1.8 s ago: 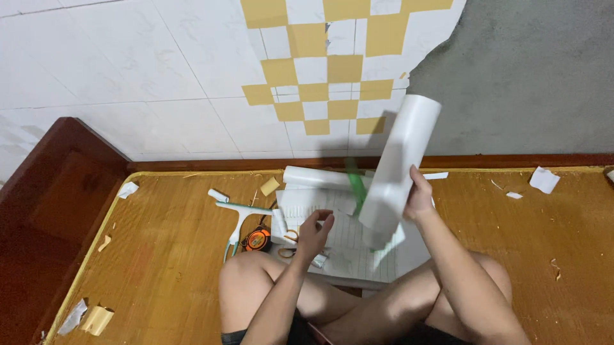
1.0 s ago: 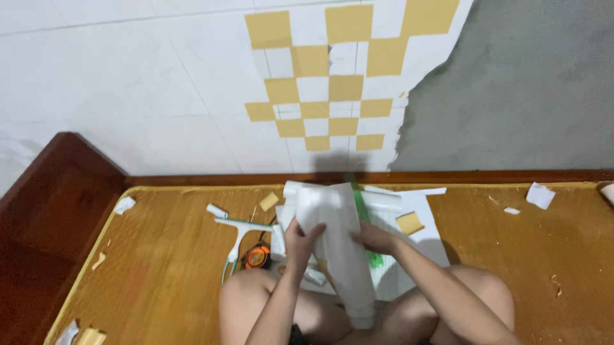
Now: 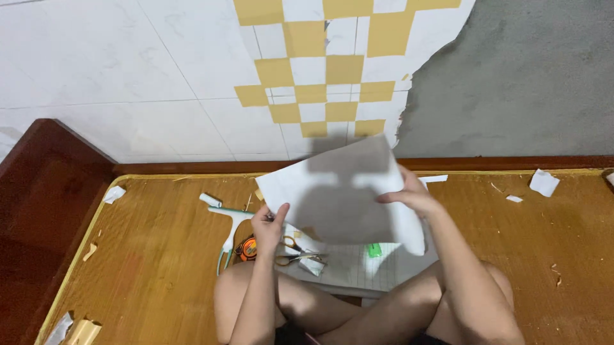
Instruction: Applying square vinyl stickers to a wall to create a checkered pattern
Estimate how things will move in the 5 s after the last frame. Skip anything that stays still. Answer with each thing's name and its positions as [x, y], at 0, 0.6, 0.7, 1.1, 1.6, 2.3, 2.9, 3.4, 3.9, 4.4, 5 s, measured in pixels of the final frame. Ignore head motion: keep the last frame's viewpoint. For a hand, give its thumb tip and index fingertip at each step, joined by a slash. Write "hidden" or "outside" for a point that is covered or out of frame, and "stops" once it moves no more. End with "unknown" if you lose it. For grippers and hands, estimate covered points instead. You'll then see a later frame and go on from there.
large curled white backing sheet: [341, 195] [342, 199] [344, 198] [364, 179] [360, 174] [350, 191] [360, 203] [357, 198] [348, 198] [336, 190] [339, 194]
small yellow vinyl scrap: [309, 233] [309, 233] [309, 233] [309, 233] [309, 233] [309, 233] [351, 229] [343, 230] [340, 233] [344, 225] [344, 231]
left hand: [286, 207]/[281, 208] [280, 207]/[280, 211] [282, 209]/[282, 212] [315, 233]/[294, 249] [297, 215]/[297, 221] [335, 216]/[339, 213] [340, 207]/[332, 227] [337, 216]/[333, 224] [332, 220]/[329, 212] [329, 216]/[323, 206] [331, 224]/[325, 214]
right hand: [376, 205]/[380, 173] [392, 203]/[390, 169] [395, 198]/[396, 166] [404, 182]/[411, 164] [404, 181]/[415, 162] [345, 211]/[348, 191] [348, 228]/[351, 212] [344, 227]/[346, 217] [339, 226]/[339, 221] [339, 224]/[340, 217] [341, 225]/[343, 210]

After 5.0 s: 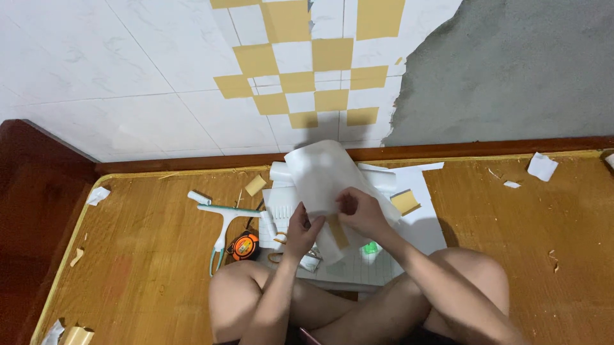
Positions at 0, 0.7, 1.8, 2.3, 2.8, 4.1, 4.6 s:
large curled white backing sheet: [334, 187] [334, 198] [327, 194] [326, 191] [315, 194] [322, 191] [322, 191]
small yellow vinyl scrap: [337, 232] [328, 245] [320, 239] [315, 241] [392, 172] [322, 207] [322, 213]
left hand: [326, 219]/[319, 208] [324, 212]/[307, 221] [313, 207]/[299, 213] [298, 206]/[292, 208] [282, 207]/[255, 205] [323, 210]/[322, 201] [322, 210]/[326, 205]
right hand: [337, 219]/[338, 204] [328, 234]/[322, 220] [324, 236]/[318, 225] [322, 238]/[314, 238] [400, 167]/[409, 155] [324, 215]/[324, 206] [323, 215]/[327, 204]

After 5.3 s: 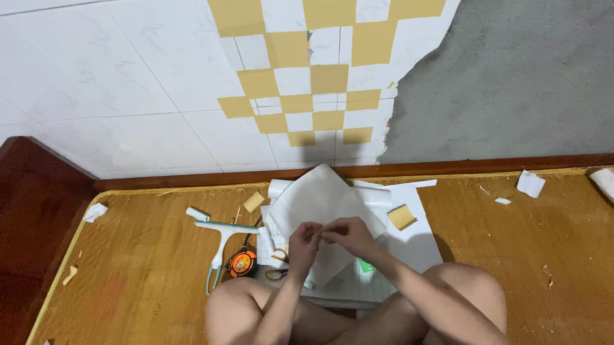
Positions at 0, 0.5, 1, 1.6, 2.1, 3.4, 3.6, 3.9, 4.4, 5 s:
large curled white backing sheet: [321, 208] [321, 208] [321, 208] [321, 208] [318, 223] [426, 158] [398, 183] [357, 241] [234, 219] [61, 327]
small yellow vinyl scrap: [320, 233] [320, 235] [323, 229] [315, 250] hidden hidden hidden hidden hidden hidden
left hand: [321, 231]/[319, 225] [321, 233]/[326, 226] [314, 229]/[319, 217] [303, 225]/[322, 227] [171, 248]/[188, 248] [197, 299]/[193, 299] [289, 215]/[306, 226] [302, 204]/[328, 205] [212, 211]/[217, 209] [76, 261]/[97, 263]
right hand: [323, 235]/[325, 231] [325, 236]/[327, 228] [331, 227]/[334, 221] [314, 247]/[308, 239] [364, 259]/[328, 227] [483, 155]/[488, 136] [454, 170]/[446, 163] [390, 250]/[382, 235] [363, 304]/[350, 259] [379, 318]/[372, 307]

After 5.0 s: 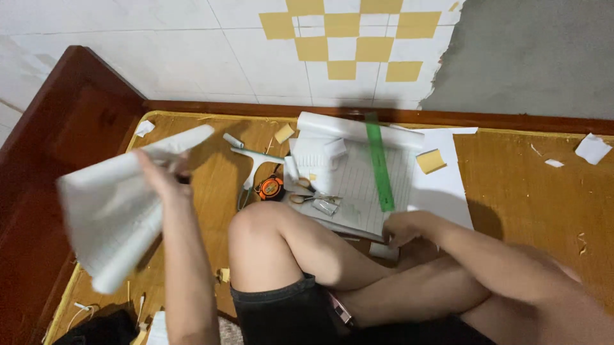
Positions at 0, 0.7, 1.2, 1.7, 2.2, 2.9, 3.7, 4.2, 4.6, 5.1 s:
large curled white backing sheet: [120, 206] [136, 211] stops
yellow vinyl square sticker: [284, 134] [287, 133] [292, 108] [387, 144] [393, 116] [382, 140] hidden hidden hidden hidden
yellow vinyl square sticker: [431, 161] [431, 161] [431, 161] [424, 170] [407, 112] [389, 117] [384, 128] [385, 127] [385, 129] [389, 132]
left hand: [130, 146]/[146, 157] [290, 141]/[283, 138] [296, 115]/[293, 112] [373, 143]/[386, 133] [389, 116]/[388, 103] [373, 113]/[380, 99] [379, 116]/[386, 114] [383, 118]/[387, 121] [384, 120]/[392, 126] [388, 121]/[390, 128]
right hand: [395, 249]/[390, 240] [392, 267]/[392, 258] [373, 185]/[372, 187] [423, 174]/[438, 166] [408, 114]/[432, 115] [393, 114]/[404, 94] [391, 132]/[407, 115] [395, 135]/[416, 111] [398, 141]/[418, 115] [399, 139]/[420, 116]

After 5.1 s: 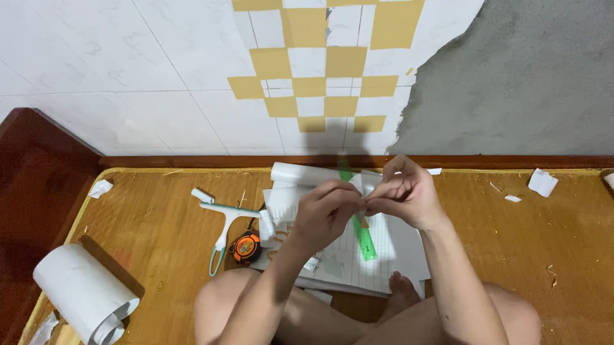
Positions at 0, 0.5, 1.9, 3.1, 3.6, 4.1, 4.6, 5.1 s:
yellow vinyl square sticker: [361, 199] [363, 201] [340, 181] [352, 192] [355, 195] [357, 197] [357, 212] [336, 216]
left hand: [359, 196]/[362, 202] [361, 198]/[364, 206] [338, 183]/[348, 189] [343, 195]/[350, 206] [346, 200]/[354, 209] [345, 199]/[352, 210] [350, 208]/[354, 214] [341, 217]/[337, 212]
right hand: [371, 204]/[388, 182] [372, 205]/[388, 183] [359, 192]/[373, 176] [359, 207]/[368, 188] [360, 210]/[369, 199] [358, 208]/[371, 196] [360, 218]/[377, 198] [423, 82]/[426, 64]

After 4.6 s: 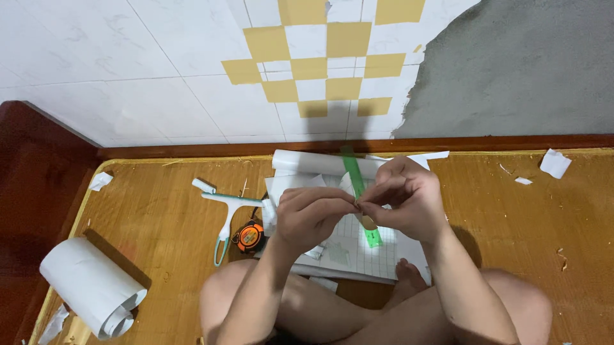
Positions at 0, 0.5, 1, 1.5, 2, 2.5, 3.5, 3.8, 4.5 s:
yellow vinyl square sticker: hidden [334, 212] [334, 242] [331, 242] [335, 249] [333, 255] stops
yellow vinyl square sticker: [358, 205] [336, 206] [332, 215] [328, 214] [332, 226] stops
left hand: [350, 200]/[355, 207] [343, 206]/[338, 201] [343, 247]/[339, 224] [338, 245]/[338, 239] [339, 246]/[334, 239] stops
right hand: [362, 209]/[380, 187] [429, 60]/[432, 40] outside outside outside outside outside outside outside

